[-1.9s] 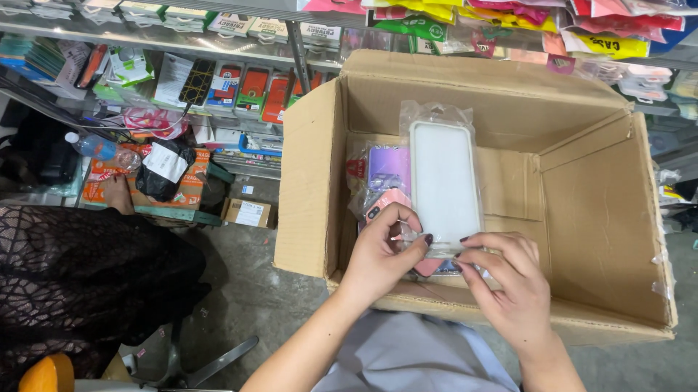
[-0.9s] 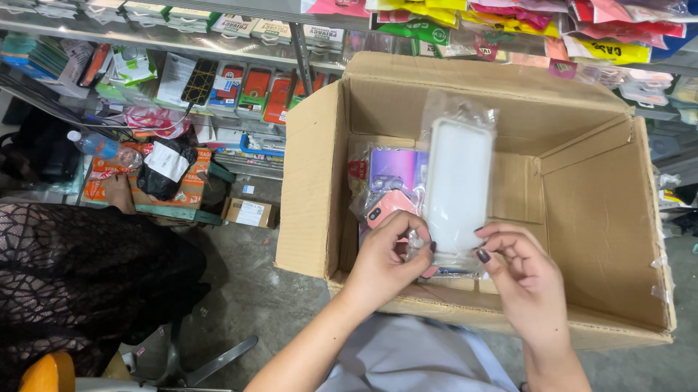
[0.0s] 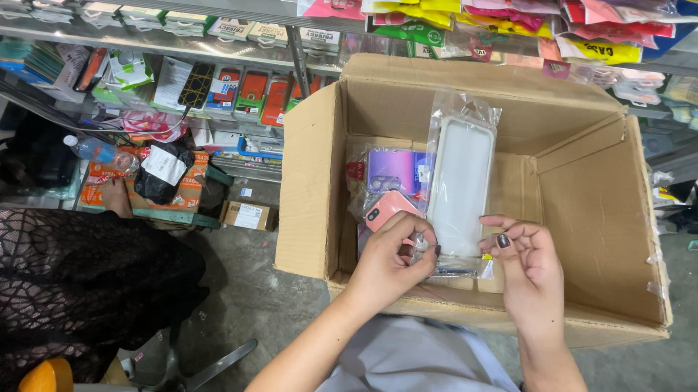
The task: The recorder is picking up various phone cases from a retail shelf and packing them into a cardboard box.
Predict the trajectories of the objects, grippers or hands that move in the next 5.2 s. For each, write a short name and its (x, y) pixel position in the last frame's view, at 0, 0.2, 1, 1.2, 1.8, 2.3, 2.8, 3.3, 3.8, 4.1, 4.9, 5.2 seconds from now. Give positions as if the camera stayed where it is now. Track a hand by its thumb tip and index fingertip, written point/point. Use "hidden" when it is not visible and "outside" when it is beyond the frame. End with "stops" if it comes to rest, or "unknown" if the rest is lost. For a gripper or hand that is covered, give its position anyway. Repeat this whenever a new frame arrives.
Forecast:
white phone case in clear bag: (460, 187) (465, 190) (558, 211) (595, 214) (591, 206) (589, 202) (582, 197) (594, 185) (606, 173) (601, 175) (588, 181) (582, 182)
left hand: (434, 253)/(428, 242) (424, 251)/(421, 239) (515, 269)/(513, 254) (554, 273)/(550, 259) (566, 268)/(561, 255) (565, 262)/(561, 252) (557, 255)/(553, 244) (567, 244)/(563, 231) (577, 234)/(572, 223) (574, 233)/(569, 222) (563, 239)/(559, 228) (558, 241)/(553, 230)
right hand: (504, 238)/(507, 233) (575, 234)/(579, 233) (657, 228)/(656, 215) (644, 240)/(641, 216) (634, 255)/(635, 215) (655, 226)/(651, 208) outside outside outside outside outside outside

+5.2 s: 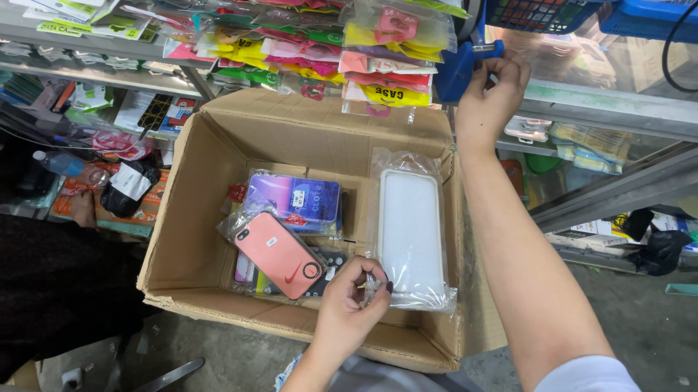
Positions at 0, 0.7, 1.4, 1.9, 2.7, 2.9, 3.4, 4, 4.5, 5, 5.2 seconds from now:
white phone case in clear bag: (411, 234) (427, 223) (446, 230) (445, 232) (359, 230) (367, 270) outside outside outside outside hidden
left hand: (387, 290)/(380, 280) (406, 312)/(397, 301) (428, 335)/(418, 326) (415, 330)/(405, 314) (302, 284)/(240, 232) (272, 275)/(248, 222) outside outside outside outside outside
right hand: (480, 67)/(485, 69) (482, 305)/(481, 293) (459, 331)/(464, 318) (478, 299)/(513, 258) (419, 270)/(423, 248) (403, 255)/(399, 234) outside outside outside outside outside

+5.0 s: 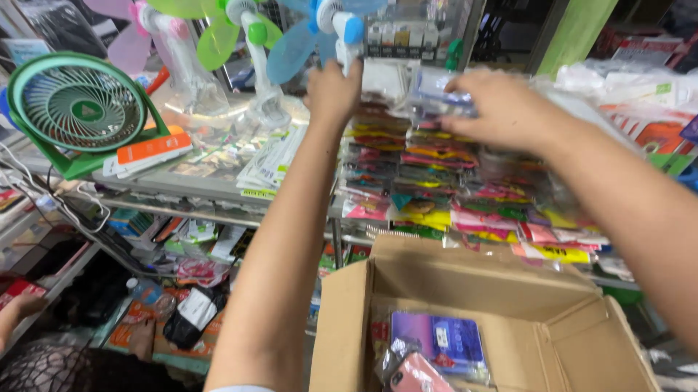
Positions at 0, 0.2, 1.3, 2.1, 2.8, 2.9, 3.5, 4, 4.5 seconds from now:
pink phone case with black rim in clear bag: (419, 377) (419, 377) outside (480, 379) (471, 364) (468, 360) (464, 362) (459, 364) (468, 368)
left hand: (360, 64)/(340, 66) (398, 119)/(381, 95) (411, 359)/(413, 326) (460, 328)/(452, 321) outside/(447, 382) (449, 391)/(443, 375) outside/(445, 371) outside/(442, 375) outside/(441, 383)
right hand: (449, 124)/(454, 95) (494, 169)/(505, 157) outside outside/(491, 387) outside outside outside outside outside

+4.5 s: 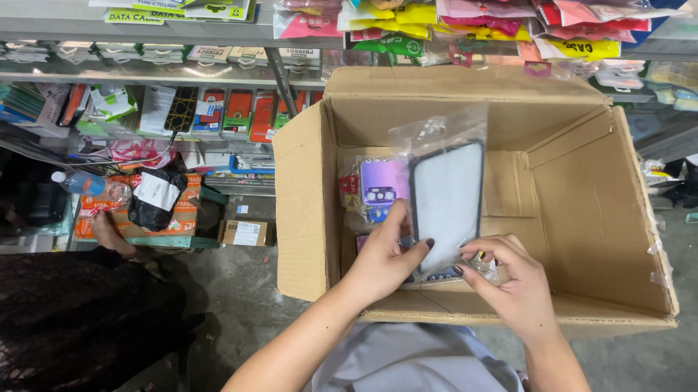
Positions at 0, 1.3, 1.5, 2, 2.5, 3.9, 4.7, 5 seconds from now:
pink phone case with black rim in clear bag: (446, 201) (437, 219) (439, 222) (429, 208) (444, 233) (441, 262) (427, 254) (434, 240)
left hand: (428, 244)/(418, 220) (455, 252)/(448, 233) (455, 246)/(449, 229) (438, 223)/(426, 194) (436, 261)/(384, 191) (437, 241)/(437, 243) (402, 200)/(409, 204) (407, 204)/(413, 207)
right hand: (465, 271)/(466, 250) (469, 284)/(471, 275) (472, 286)/(475, 279) (497, 305)/(508, 292) (503, 282)/(505, 266) (467, 280)/(465, 273) (490, 322)/(494, 317) (511, 288)/(618, 242)

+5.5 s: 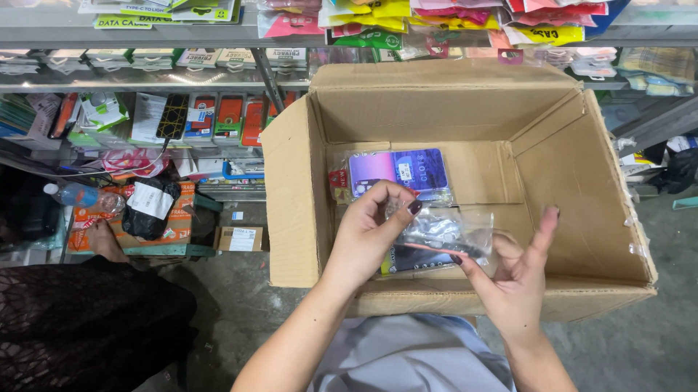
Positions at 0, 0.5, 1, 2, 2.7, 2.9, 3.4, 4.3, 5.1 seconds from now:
pink phone case with black rim in clear bag: (442, 237) (453, 245) (417, 191) (422, 185) (420, 182) (422, 181) (422, 181) (421, 198) (427, 191)
left hand: (411, 207)/(410, 206) (415, 255)/(408, 227) (405, 243)/(389, 198) (418, 248)/(396, 207) (416, 247)/(393, 209) (419, 250)/(397, 212) (421, 254)/(399, 217) (417, 264)/(394, 225) (419, 255)/(396, 220)
right hand: (466, 262)/(551, 210) (477, 274)/(546, 246) (522, 278)/(581, 251) (467, 283)/(472, 269) (441, 268)/(444, 253) (446, 257)/(451, 246) (444, 250)/(453, 241) (468, 231)/(500, 198) (479, 233)/(487, 217)

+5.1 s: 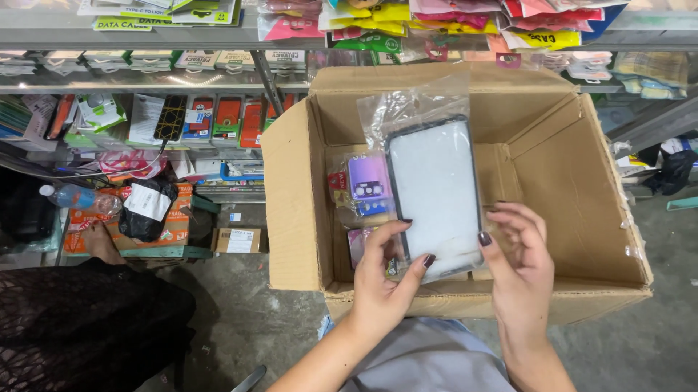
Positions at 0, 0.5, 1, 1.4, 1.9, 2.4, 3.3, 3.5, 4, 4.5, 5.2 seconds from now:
pink phone case with black rim in clear bag: (433, 196) (487, 212) (654, 32) outside outside outside hidden hidden hidden hidden hidden
purple phone case in clear bag: (368, 177) (368, 177) (368, 177) (368, 177) (368, 177) (368, 177) (403, 193) (425, 178) (444, 233) (446, 241) (446, 243)
left hand: (425, 260)/(402, 225) (456, 236)/(443, 192) (526, 61)/(581, 20) outside outside outside (391, 219)/(406, 165) (409, 211)/(410, 166) (415, 224)/(440, 220) (438, 233)/(450, 219) (437, 234)/(449, 221)
right hand: (485, 238)/(494, 222) (560, 235)/(557, 217) outside outside outside outside (452, 190)/(446, 175) (484, 167)/(474, 154) (530, 209)/(535, 185) (533, 208)/(545, 202) (527, 220)/(533, 213)

